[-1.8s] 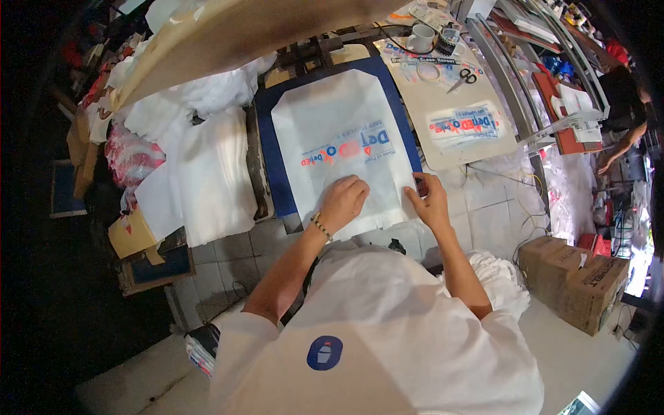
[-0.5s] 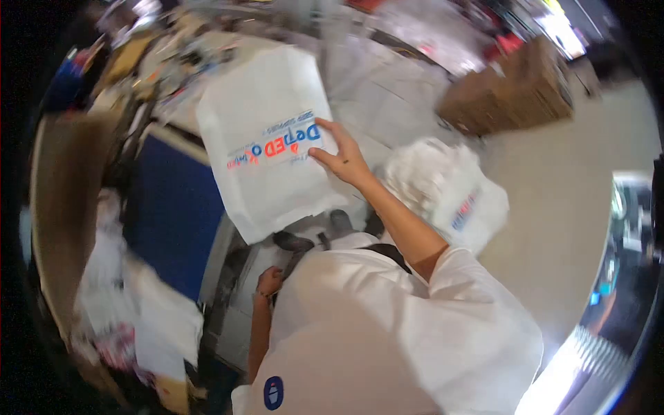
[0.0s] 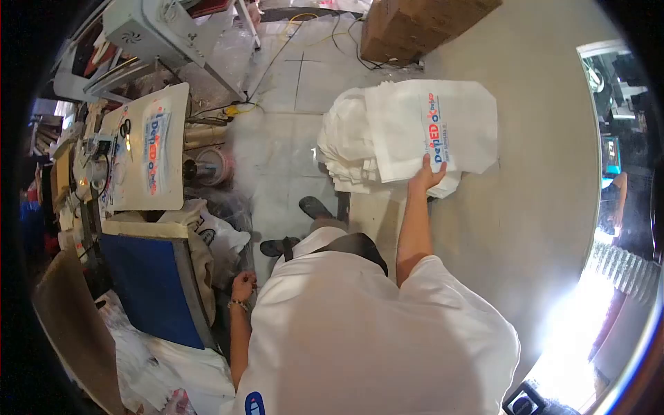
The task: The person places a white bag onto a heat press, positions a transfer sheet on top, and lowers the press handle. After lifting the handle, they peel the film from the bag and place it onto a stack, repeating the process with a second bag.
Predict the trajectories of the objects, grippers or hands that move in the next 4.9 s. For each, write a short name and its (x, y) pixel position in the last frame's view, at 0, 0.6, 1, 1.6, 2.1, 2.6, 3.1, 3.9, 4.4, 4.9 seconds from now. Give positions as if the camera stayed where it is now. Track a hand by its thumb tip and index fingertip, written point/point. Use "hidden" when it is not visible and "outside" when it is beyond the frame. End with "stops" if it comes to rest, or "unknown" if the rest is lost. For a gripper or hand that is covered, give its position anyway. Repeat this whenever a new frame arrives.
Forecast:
white bag: (434, 130) (396, 142) (360, 184) stops
white bag: (176, 373) (176, 373) (176, 373) (176, 373) (194, 367) (187, 389) (181, 389) (164, 279) (168, 278) (172, 277)
printed transfer film: (156, 147) (156, 147) (156, 147) (156, 147) (156, 147) (152, 152) (131, 155) (105, 235) (144, 303) (148, 298)
left hand: (254, 273)/(255, 270) (261, 293)/(261, 290) (269, 314)/(270, 312) (194, 379)/(198, 377) (204, 389)/(213, 394) (197, 406)/(194, 410) (204, 414)/(198, 414) (164, 327)/(163, 329) (165, 325)/(167, 328) (175, 330)/(175, 333)
right hand: (424, 150)/(443, 157) (403, 125)/(408, 118) (391, 74)/(403, 75) (169, 156)/(148, 156) (169, 149)/(162, 149) (158, 154)/(159, 150) (133, 153)/(134, 142) (112, 236)/(97, 228) (150, 302)/(145, 303) (162, 298)/(158, 301)

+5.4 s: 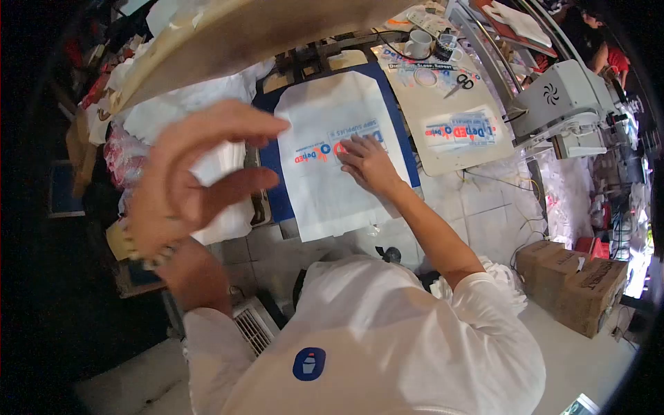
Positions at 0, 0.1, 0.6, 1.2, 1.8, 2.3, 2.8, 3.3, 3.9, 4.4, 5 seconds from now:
heat press lid with handle: (244, 36) (244, 36) (258, 26) (361, 142) (334, 149) stops
left hand: (265, 176)/(285, 125) (194, 67)/(223, 24) unknown
right hand: (346, 167)/(342, 153) (346, 166)/(343, 152) (341, 228)/(346, 224) (383, 272)/(394, 268) (397, 267)/(406, 265) (386, 211)/(384, 197) (379, 198)/(375, 193) (377, 195)/(373, 189) (376, 198)/(372, 190) (382, 208)/(379, 196) (370, 206)/(374, 193)

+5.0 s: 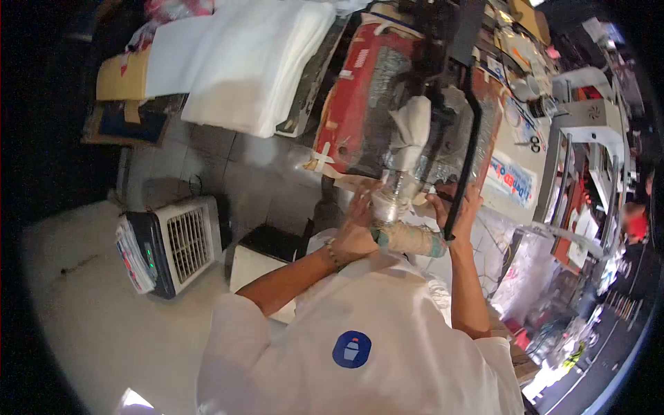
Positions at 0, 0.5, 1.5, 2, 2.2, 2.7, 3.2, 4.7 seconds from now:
heat press lid with handle: (410, 114) (410, 114) (410, 114) (410, 114) (410, 114) (410, 114) (410, 114) (494, 122)
left hand: (388, 220)/(389, 196) (364, 181)/(368, 165) (330, 160)/(323, 144) (381, 169)/(377, 155) (381, 162)/(379, 150) (368, 149)/(375, 141) (368, 133)/(369, 129) (557, 159)/(549, 126)
right hand: (429, 196)/(440, 187) (397, 187)/(402, 168) (380, 182)/(394, 168) (400, 182)/(401, 168) (429, 190)/(435, 174) (430, 185)/(447, 182) (475, 205)/(483, 202) unknown

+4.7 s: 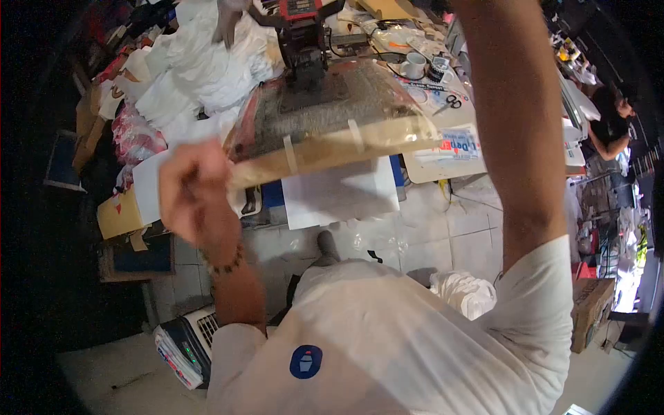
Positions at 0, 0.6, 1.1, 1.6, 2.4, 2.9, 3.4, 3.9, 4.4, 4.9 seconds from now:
white bag: (340, 193) (340, 193) (340, 193) (340, 193) (363, 138) (569, 283) (485, 347) (477, 347) hidden hidden
printed transfer film: hidden (336, 149) (335, 148) (347, 180) hidden hidden hidden hidden hidden hidden
heat press lid with handle: (327, 114) (307, 61) (294, 27) stops

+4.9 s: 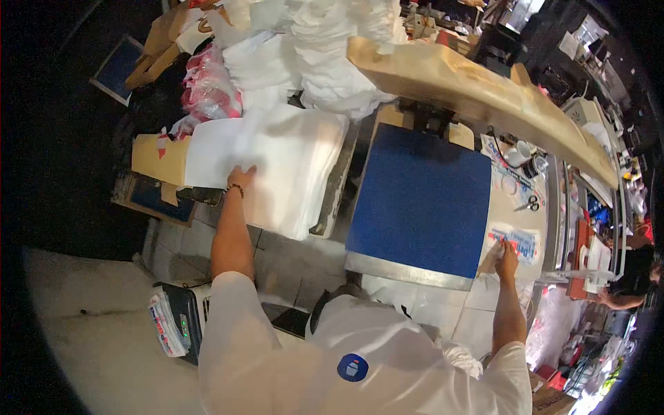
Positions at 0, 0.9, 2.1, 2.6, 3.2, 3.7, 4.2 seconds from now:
white bag: (287, 171) (291, 183) (424, 224) (420, 221) (413, 229) stops
printed transfer film: (514, 242) (514, 242) (554, 266) (455, 230) (435, 220) stops
heat press lid with handle: (482, 93) (482, 93) (482, 93) (482, 93) (482, 93) (458, 87) hidden
left hand: (254, 164)/(235, 162) (264, 174)/(263, 155) (396, 203)/(386, 202) (390, 210)/(379, 201) (405, 224)/(405, 208) unknown
right hand: (502, 255)/(505, 237) (506, 252)/(508, 250) (552, 284)/(555, 275) (446, 240)/(447, 226) (424, 238)/(425, 222) (428, 245)/(433, 229) unknown

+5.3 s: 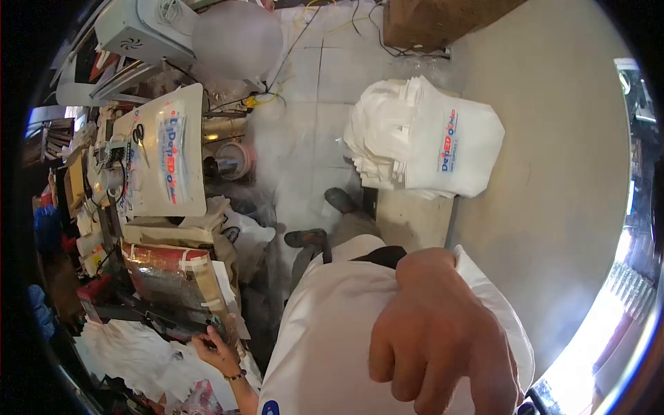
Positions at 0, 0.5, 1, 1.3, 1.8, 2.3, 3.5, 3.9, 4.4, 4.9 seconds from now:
left hand: (207, 325)/(211, 338) (214, 332)/(213, 338) (220, 329)/(213, 330) (215, 327)/(212, 328) (280, 353)/(280, 351) (242, 370)/(241, 369) (216, 366)/(209, 363) (165, 317)/(164, 323) (157, 322)/(164, 325) (155, 324)/(163, 325)
right hand: (528, 402)/outside (250, 352)/(240, 344) (261, 372)/(258, 363) (260, 374)/(252, 374) (213, 366)/(207, 366) (209, 361)/(192, 358) (215, 367)/(192, 359) (227, 367)/(201, 354) (226, 366)/(221, 351) (226, 369)/(222, 353)

